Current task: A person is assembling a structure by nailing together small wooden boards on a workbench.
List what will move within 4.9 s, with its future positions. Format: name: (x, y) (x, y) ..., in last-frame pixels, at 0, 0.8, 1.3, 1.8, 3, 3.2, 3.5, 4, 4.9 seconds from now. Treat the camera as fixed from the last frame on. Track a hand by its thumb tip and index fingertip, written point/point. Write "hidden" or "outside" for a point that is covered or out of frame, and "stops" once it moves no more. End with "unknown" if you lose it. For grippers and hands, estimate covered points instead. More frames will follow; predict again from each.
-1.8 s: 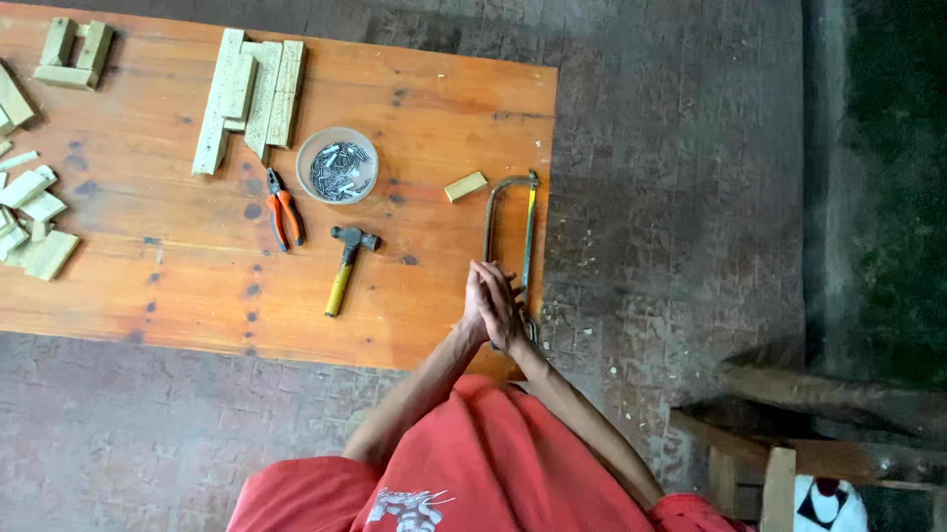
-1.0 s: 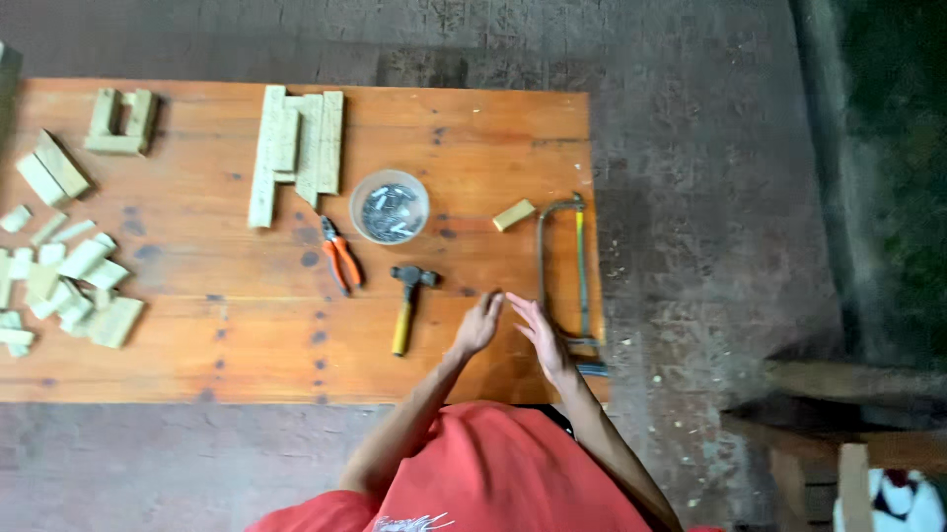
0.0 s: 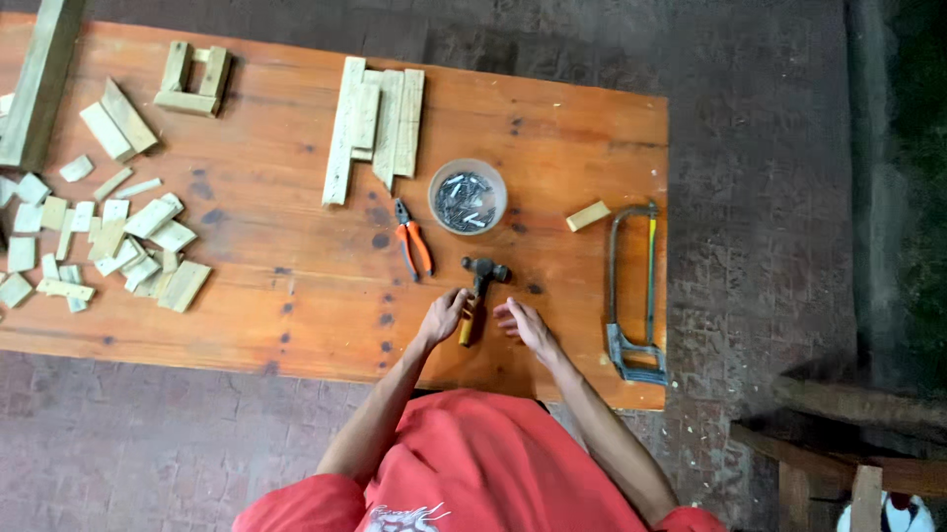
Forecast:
long speckled wooden plank: (343, 130) (343, 130) (339, 133) (328, 147) (307, 242) (308, 244) (309, 248) (306, 247) (301, 241)
short pale wooden block: (364, 115) (364, 115) (364, 115) (364, 115) (364, 115) (364, 115) (364, 115) (364, 115) (357, 203)
left hand: (470, 289)/(475, 298) (330, 218)/(337, 222) (329, 201)/(321, 192) (320, 216)/(312, 211) (295, 320)/(288, 310) (294, 319)/(285, 313) (297, 273)/(289, 271) (308, 220)/(295, 205) (311, 211)/(289, 187)
right hand: (511, 296)/(496, 306) (371, 210)/(365, 226) (324, 186)/(336, 194) (308, 207)/(327, 206) (292, 311)/(310, 304) (294, 311)/(311, 307) (317, 248)/(332, 255) (332, 143)/(373, 133) (337, 228)/(362, 222)

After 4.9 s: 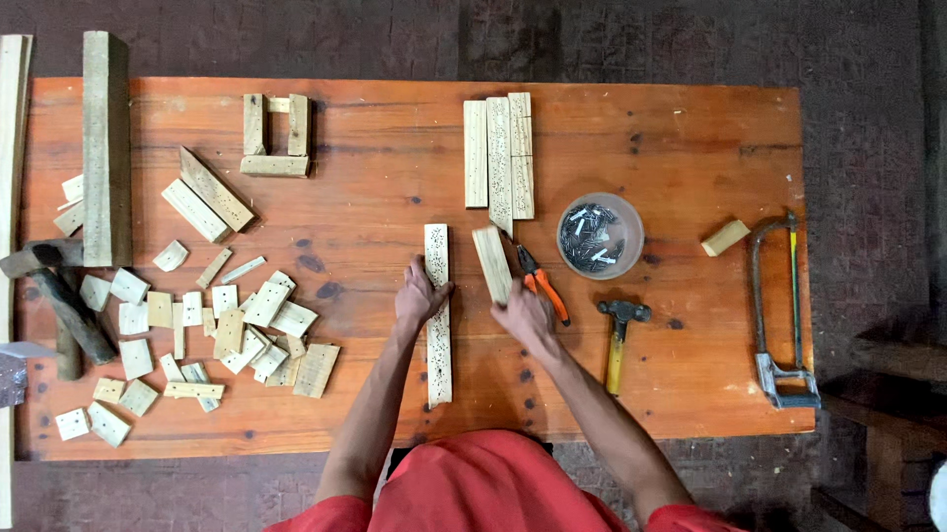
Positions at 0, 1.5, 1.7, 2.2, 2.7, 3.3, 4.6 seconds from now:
short pale wooden block: (493, 265) (516, 300) stops
medium pale wooden plank: (475, 152) (470, 148) (470, 150) (480, 153) (475, 168) (467, 239) (462, 282)
left hand: (454, 286)/(420, 259) (450, 287)/(426, 264) (446, 286)/(424, 266) (446, 288)/(425, 268) (446, 295)/(425, 274) (449, 309)/(423, 282) (457, 329)/(423, 296)
right hand: (492, 306)/(514, 293) (468, 206)/(482, 201) (472, 208)/(493, 192) (502, 206)/(504, 193) (480, 210)/(485, 222) (467, 291)/(484, 296) (450, 329)/(477, 324)

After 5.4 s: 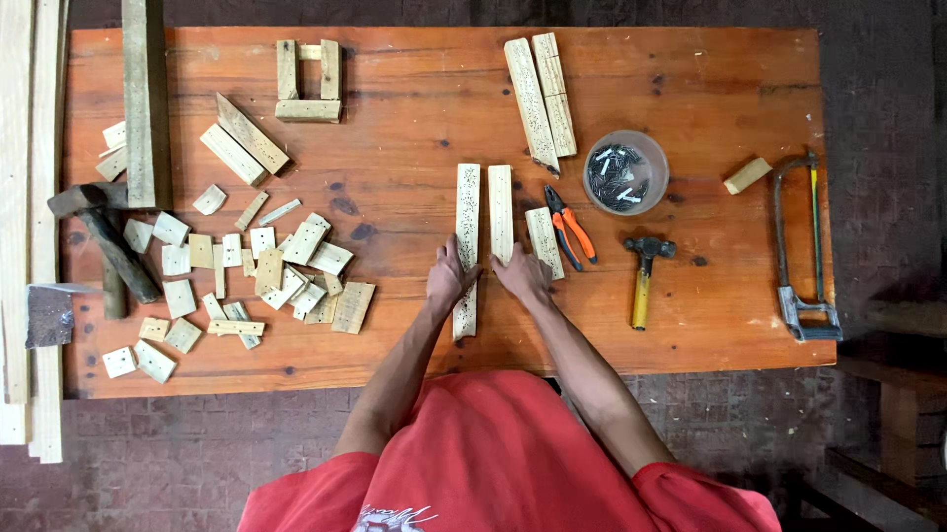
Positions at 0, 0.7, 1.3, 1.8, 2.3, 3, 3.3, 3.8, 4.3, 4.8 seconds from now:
flat brownish wooden board: (352, 307) (352, 307) (352, 307) (352, 307) (352, 307) (352, 307) (352, 307) (352, 307) (349, 307) (370, 297)
left hand: (482, 268)/(453, 236) (482, 269)/(453, 240) (482, 267)/(453, 237) (485, 266)/(454, 236) (485, 265)/(455, 236) (483, 265)/(454, 236) (479, 263)/(445, 243) (441, 289)/(431, 280) (359, 330)/(327, 313) (364, 326)/(340, 306)
right hand: (489, 260)/(511, 262) (489, 258)/(512, 261) (486, 258)/(512, 259) (483, 261)/(512, 259) (484, 264)/(512, 263) (482, 260)/(514, 254) (487, 266)/(518, 252) (478, 301)/(487, 299) (384, 304)/(386, 279) (388, 299)/(392, 277)

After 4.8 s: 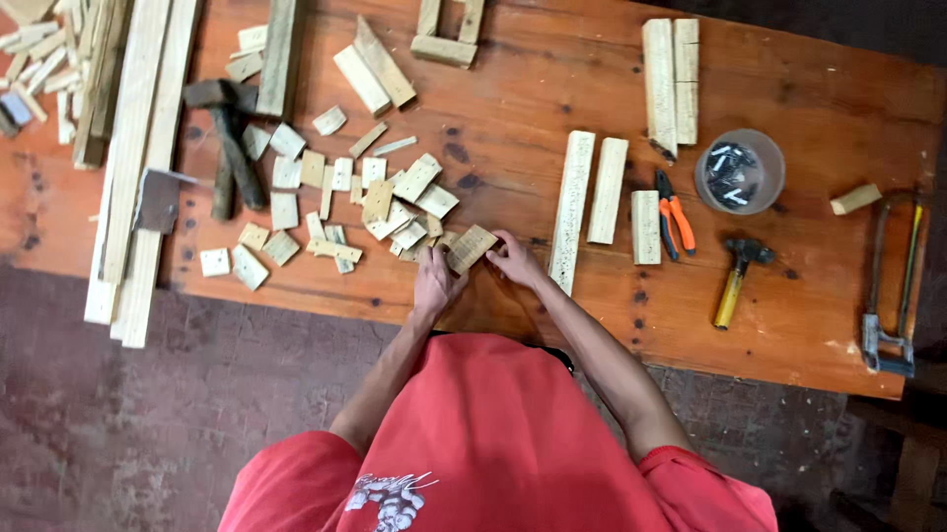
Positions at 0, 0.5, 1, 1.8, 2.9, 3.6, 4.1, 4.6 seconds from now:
flat brownish wooden board: (469, 248) (583, 198) (606, 158) (601, 149) stops
small metal nail: hidden hidden hidden hidden hidden hidden (684, 169) (648, 170)
left hand: (467, 273)/(447, 249) (570, 217)/(566, 180) (589, 172)/(587, 128) (585, 161)/(587, 122) (708, 183)/(703, 182) (708, 181)/(705, 179) (703, 174)/(712, 156) (659, 171)/(659, 171)
right hand: (487, 253)/(492, 233) (604, 215)/(616, 202) (633, 170)/(644, 165) (627, 160)/(640, 150) (741, 184)/(745, 173) (741, 168)/(742, 170) (699, 177)/(705, 171) (649, 172)/(648, 167)

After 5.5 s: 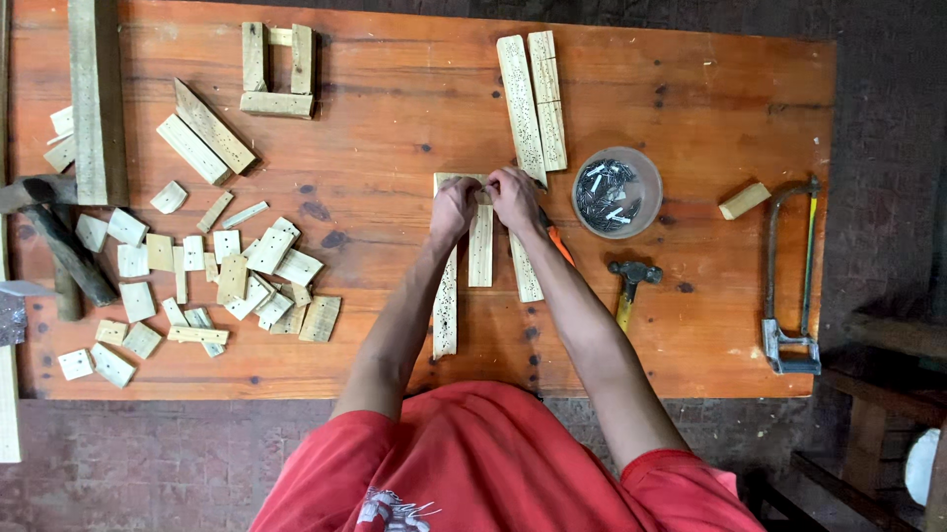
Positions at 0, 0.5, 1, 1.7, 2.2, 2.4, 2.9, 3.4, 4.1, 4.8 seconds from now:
yellow-handled hammer: (626, 301) (626, 301) (626, 301) (626, 301) (632, 304) (621, 295) (520, 209) stops
right hand: (486, 189)/(488, 184) (491, 187)/(494, 183) (488, 184)/(491, 181) (619, 245)/(624, 249) (624, 285)/(643, 284) (621, 270)/(624, 273) (503, 186)/(507, 201) (496, 187)/(505, 188) (497, 191)/(505, 193) (500, 192)/(506, 201)

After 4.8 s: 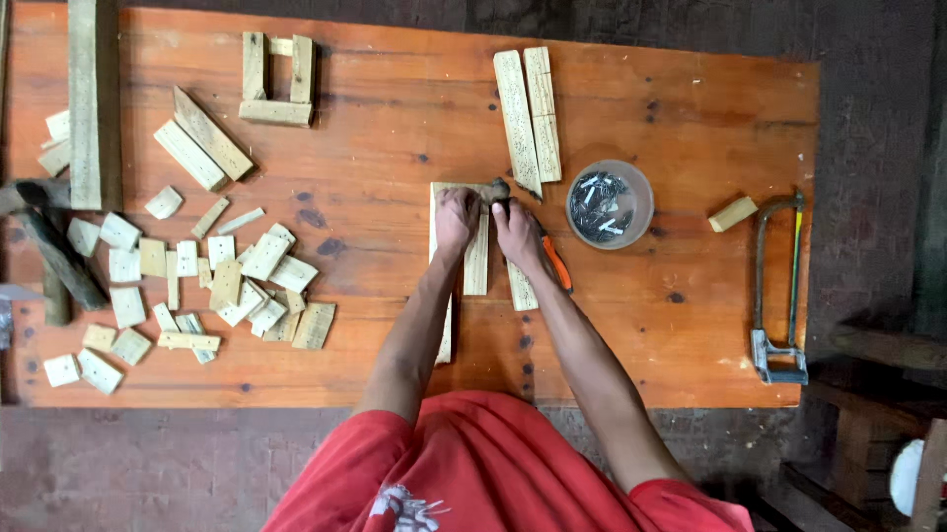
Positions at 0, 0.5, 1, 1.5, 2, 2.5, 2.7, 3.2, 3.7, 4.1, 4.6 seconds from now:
yellow-handled hammer: (512, 220) (511, 218) (514, 210) (516, 211) (509, 220) (515, 209) (508, 216) (507, 220) (510, 233) (580, 300) (603, 325)
left hand: (479, 199)/(477, 196) (466, 202)/(451, 193) (468, 205)/(453, 191) (458, 205)/(453, 191) (461, 207)/(454, 193) (456, 205)/(453, 193) (456, 208)/(454, 195) (460, 206)/(456, 196) (460, 209)/(457, 197) (470, 205)/(453, 192) (484, 201)/(458, 199)
right hand: (497, 200)/(503, 209) (497, 201)/(504, 214) (502, 196)/(510, 195) (506, 196)/(512, 203) (504, 205)/(505, 207) (507, 194)/(509, 203) (503, 199)/(505, 211) (496, 201)/(505, 214) (500, 214)/(506, 227) (566, 281)/(582, 281) (586, 308)/(602, 303)

